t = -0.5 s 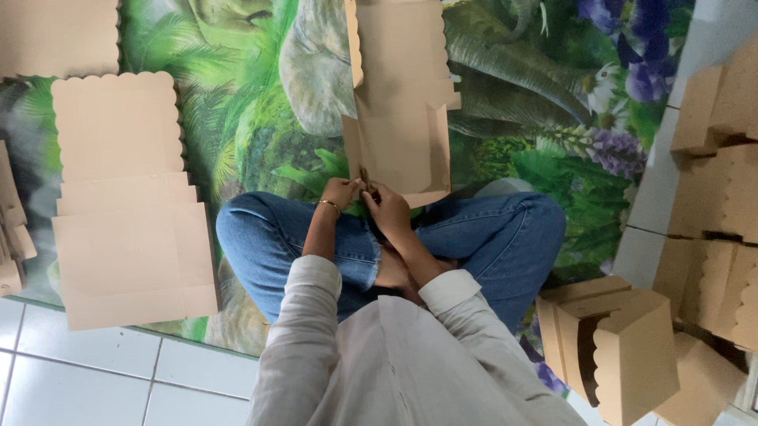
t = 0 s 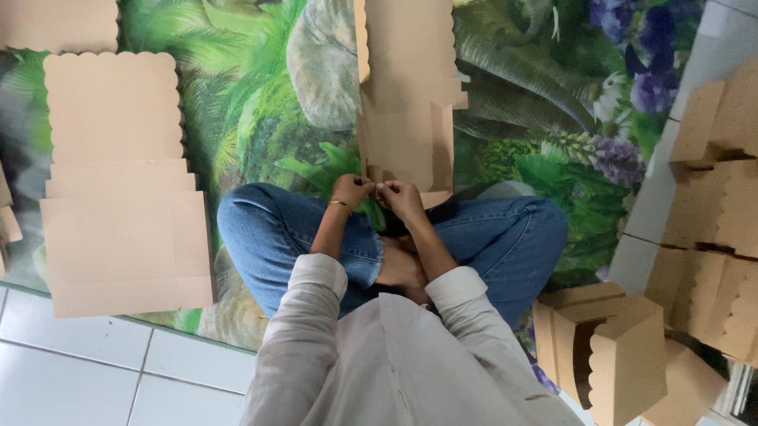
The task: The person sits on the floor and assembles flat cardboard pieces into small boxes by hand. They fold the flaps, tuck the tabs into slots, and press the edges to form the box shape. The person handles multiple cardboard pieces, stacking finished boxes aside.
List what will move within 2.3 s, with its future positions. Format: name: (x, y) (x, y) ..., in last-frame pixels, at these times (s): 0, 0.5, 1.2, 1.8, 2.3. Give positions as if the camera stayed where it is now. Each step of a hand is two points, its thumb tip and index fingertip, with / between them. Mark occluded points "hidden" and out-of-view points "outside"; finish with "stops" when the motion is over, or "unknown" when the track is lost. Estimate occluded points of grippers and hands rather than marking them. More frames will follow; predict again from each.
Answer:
left hand: (374, 184)/(362, 186) (368, 190)/(362, 190) (366, 199)/(356, 196) (365, 195)/(355, 192) (367, 192)/(356, 188)

